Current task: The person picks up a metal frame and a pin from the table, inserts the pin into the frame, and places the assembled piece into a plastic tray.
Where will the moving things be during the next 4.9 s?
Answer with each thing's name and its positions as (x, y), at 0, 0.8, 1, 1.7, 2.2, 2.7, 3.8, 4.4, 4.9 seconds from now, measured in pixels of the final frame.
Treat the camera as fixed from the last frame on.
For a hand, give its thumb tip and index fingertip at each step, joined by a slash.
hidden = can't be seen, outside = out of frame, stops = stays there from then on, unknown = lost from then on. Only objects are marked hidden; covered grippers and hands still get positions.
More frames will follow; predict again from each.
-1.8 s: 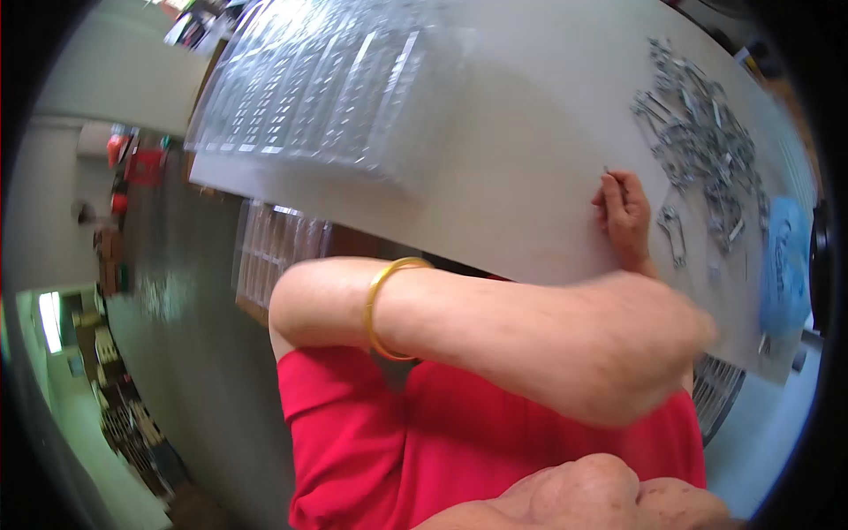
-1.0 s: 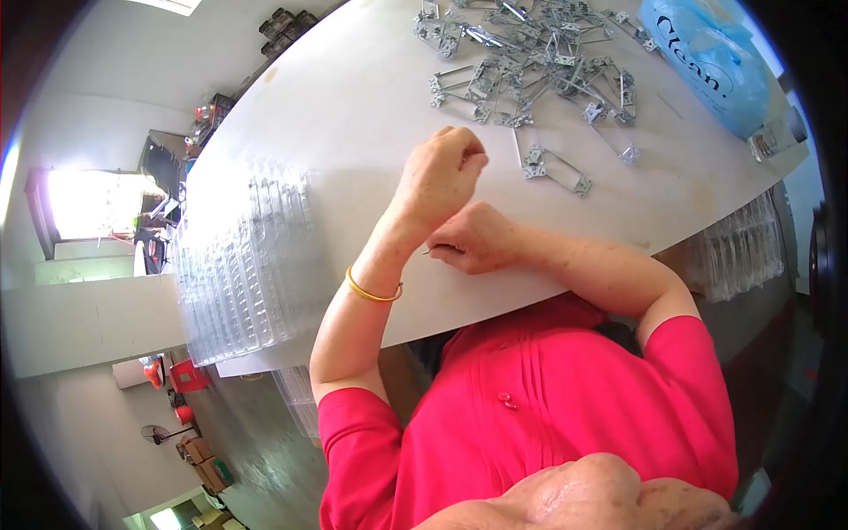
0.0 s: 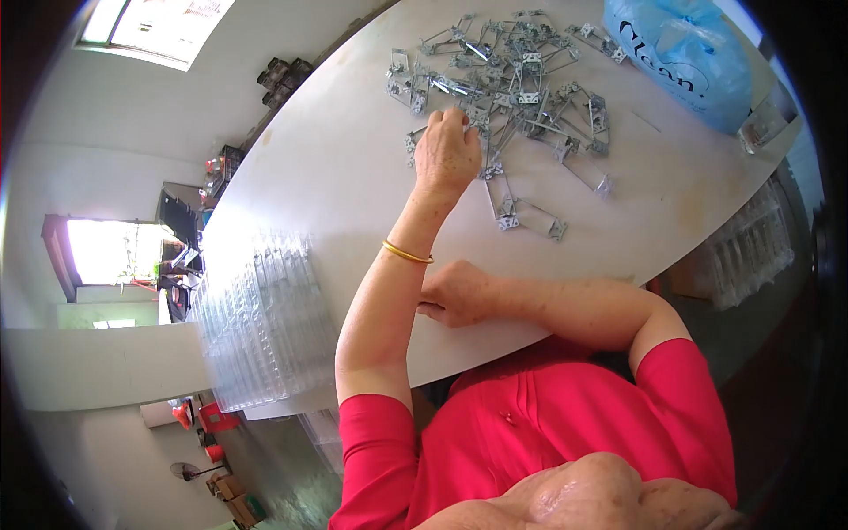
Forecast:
small dark metal pin: hidden hidden hidden (426, 302) (415, 308) (412, 297) (431, 230) (429, 239) (425, 256)
rectangular metal frame with end brackets: hidden hidden hidden (475, 128) (454, 136) (380, 213) (409, 271) (409, 281) (414, 288)
left hand: (472, 129)/(464, 127) (484, 116)/(472, 110) (484, 115)/(472, 112) (479, 103)/(473, 103) (445, 118)/(448, 121) (365, 240)/(369, 235) (400, 297)/(399, 281) (395, 295)/(401, 285) (399, 295)/(405, 294)
right hand: (426, 309)/(421, 304) (426, 304)/(433, 302) (425, 304)/(430, 301) (423, 307)/(426, 302) (424, 309)/(430, 303) (422, 303)/(424, 294) (429, 236)/(436, 233) (426, 249)/(432, 246) (430, 248)/(432, 244)

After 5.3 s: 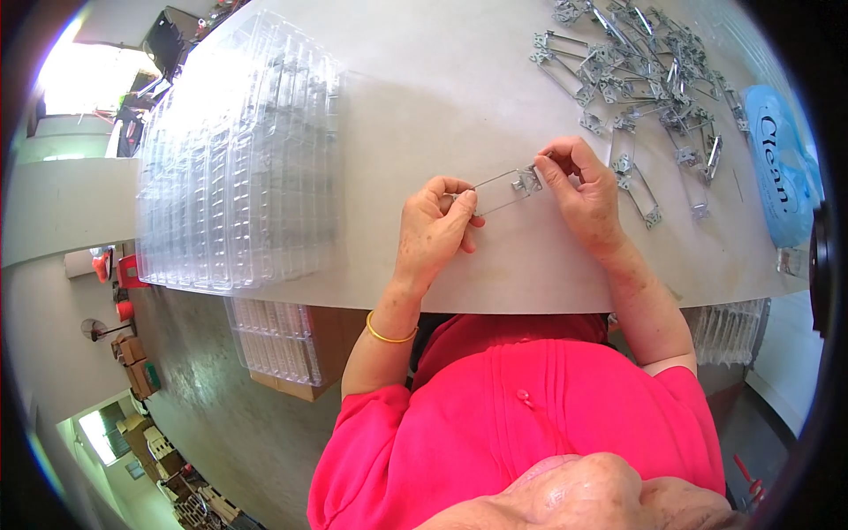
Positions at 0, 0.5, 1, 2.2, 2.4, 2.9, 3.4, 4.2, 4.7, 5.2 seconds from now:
small dark metal pin: (533, 166) (532, 168) (534, 163) (561, 154) (558, 152) (554, 151) (536, 172) (533, 174) (541, 163) (527, 173)
left hand: (477, 193)/(475, 194) (476, 195)/(476, 195) (477, 196)/(481, 193) (467, 192)/(473, 187) (479, 195)/(479, 184) (505, 209)/(493, 169) (497, 207)/(489, 170) (503, 213)/(492, 176) (483, 199)/(471, 161) (487, 199)/(492, 165)
right hand: (543, 163)/(547, 160) (541, 167)/(547, 163) (543, 171)/(543, 159) (559, 163)/(558, 153) (554, 165)/(554, 156) (548, 167)/(548, 158) (550, 172)/(558, 160) (540, 185)/(538, 168) (541, 178)/(543, 168) (537, 182)/(539, 180)

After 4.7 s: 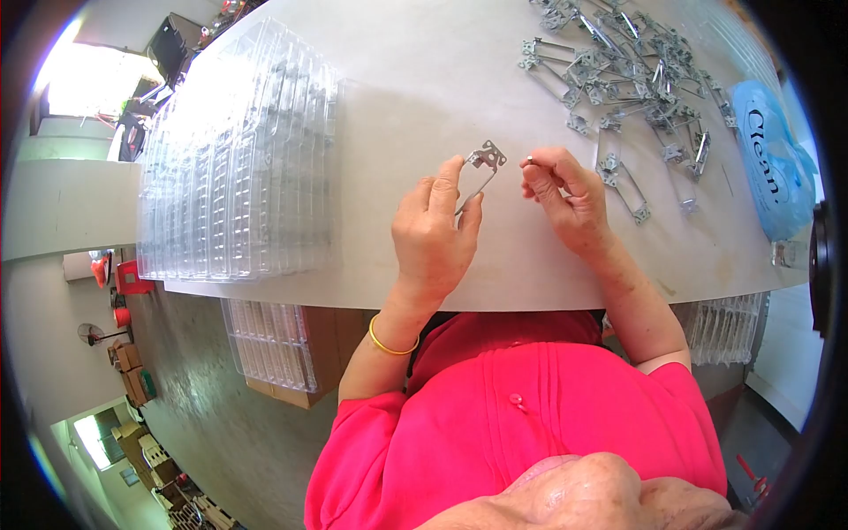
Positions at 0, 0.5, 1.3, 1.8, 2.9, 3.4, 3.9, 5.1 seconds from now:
small dark metal pin: (527, 160) (515, 171) (527, 154) (518, 174) (526, 159) (552, 139) (529, 162) (526, 163)
rectangular metal frame with end brackets: (473, 180) (490, 182) (481, 184) (498, 216) (490, 185) (489, 187) (495, 192) (495, 197)
left hand: (473, 196)/(460, 159) (477, 197)/(480, 162) (488, 202)/(469, 166) (500, 194)/(485, 164) (480, 193)/(461, 156) (489, 208)/(479, 173) (493, 212)/(485, 177) (495, 217)/(484, 181)
right hand: (528, 174)/(530, 165) (525, 179)/(527, 177) (528, 170)/(531, 170) (522, 185)/(532, 174) (528, 170)/(532, 165) (543, 154)/(549, 147) (535, 165)/(542, 156) (532, 174)/(528, 159)

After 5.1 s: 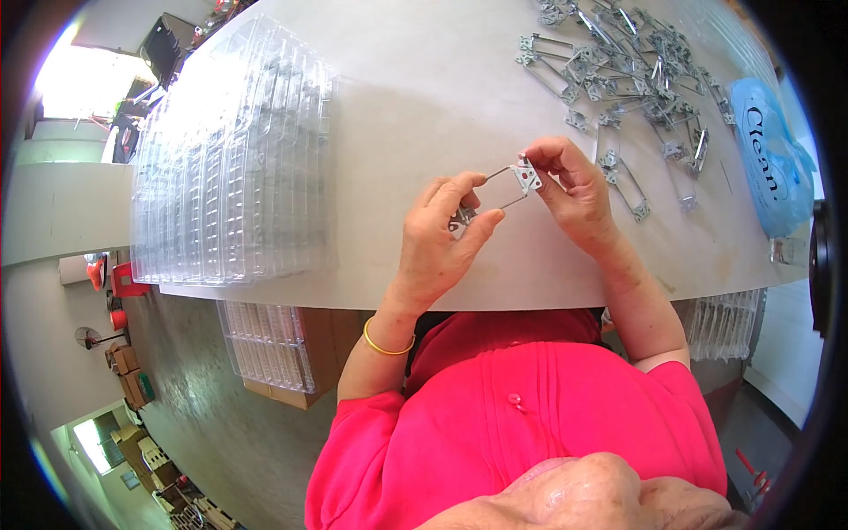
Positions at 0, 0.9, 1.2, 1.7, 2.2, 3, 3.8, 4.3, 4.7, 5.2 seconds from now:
small dark metal pin: (526, 160) (523, 162) (524, 166) (518, 169) (512, 165) (537, 142) (542, 149) (544, 162) (520, 167) (498, 172)
rectangular metal frame with end brackets: (494, 195) (486, 182) (488, 183) (479, 181) (480, 177) (490, 179) (502, 193) (495, 210) (412, 263) (117, 273)
left hand: (495, 216)/(483, 178) (485, 200)/(471, 168) (487, 201)/(474, 169) (486, 202)/(466, 169) (475, 192)/(467, 165) (478, 198)/(477, 172) (466, 199)/(465, 188) (462, 231)/(464, 228) (370, 308)/(361, 298) (128, 294)/(131, 294)
right hand: (532, 172)/(528, 156) (538, 167)/(543, 154) (527, 175)/(531, 163) (526, 175)/(528, 159) (526, 175)/(528, 172) (538, 159)/(538, 160) (545, 164)/(542, 160) (547, 172)/(541, 167) (520, 176)/(519, 176) (508, 178)/(512, 182)

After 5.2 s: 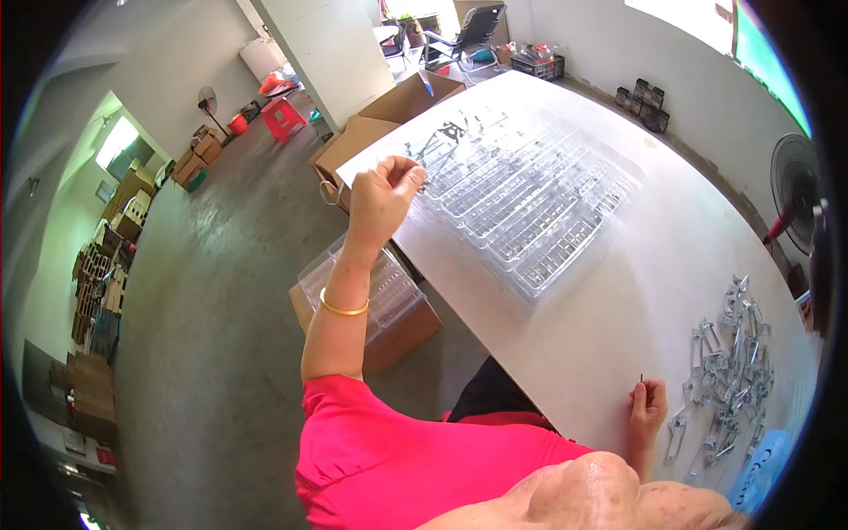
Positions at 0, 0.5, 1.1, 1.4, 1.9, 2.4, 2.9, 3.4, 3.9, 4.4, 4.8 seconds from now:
small dark metal pin: (641, 378) (641, 377) (640, 377) (640, 377) (639, 377) (641, 378) (640, 377) (641, 377) (647, 376) (645, 387) (647, 430)
left hand: (425, 174)/(422, 176) (433, 156)/(427, 158) (441, 163)/(435, 162) (440, 163)/(433, 161) (434, 160)/(433, 155) (432, 153)/(430, 151) (436, 161)/(442, 159) (437, 162)/(439, 159) (427, 138)/(431, 135) (604, 380)/(621, 375) (618, 382)/(626, 384)
right hand: (642, 385)/(642, 389) (641, 384)/(642, 387) (641, 384)/(640, 388) (642, 384)/(641, 389) (641, 384)/(641, 388) (641, 384)/(641, 388) (641, 385)/(641, 388) (641, 384)/(641, 388) (645, 384)/(644, 385) (642, 393)/(645, 393) (645, 434)/(653, 433)

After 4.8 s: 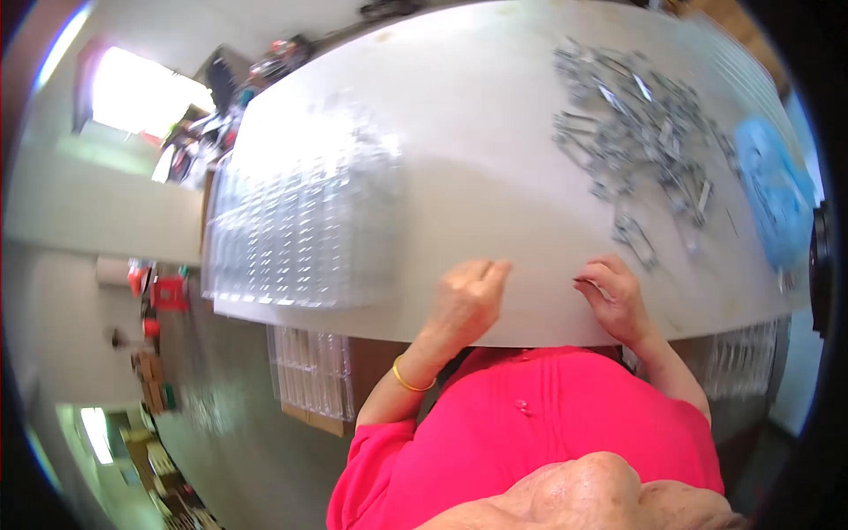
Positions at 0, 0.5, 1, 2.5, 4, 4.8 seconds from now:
small dark metal pin: (579, 280) (602, 288) (613, 293) (591, 224) (556, 236) (560, 237)
rectangular metal frame with end brackets: (621, 212) (621, 212) (621, 212) (544, 250) hidden (539, 263)
left hand: (498, 275)/(506, 270) (571, 234)/(575, 228) (627, 227)/(630, 220) (516, 262)/(524, 259) unknown
right hand: (583, 284)/(587, 278) (606, 291)/(611, 284) (616, 300)/(623, 293) (586, 236)/(592, 234) (565, 233)/(567, 229) (567, 246)/(562, 230)

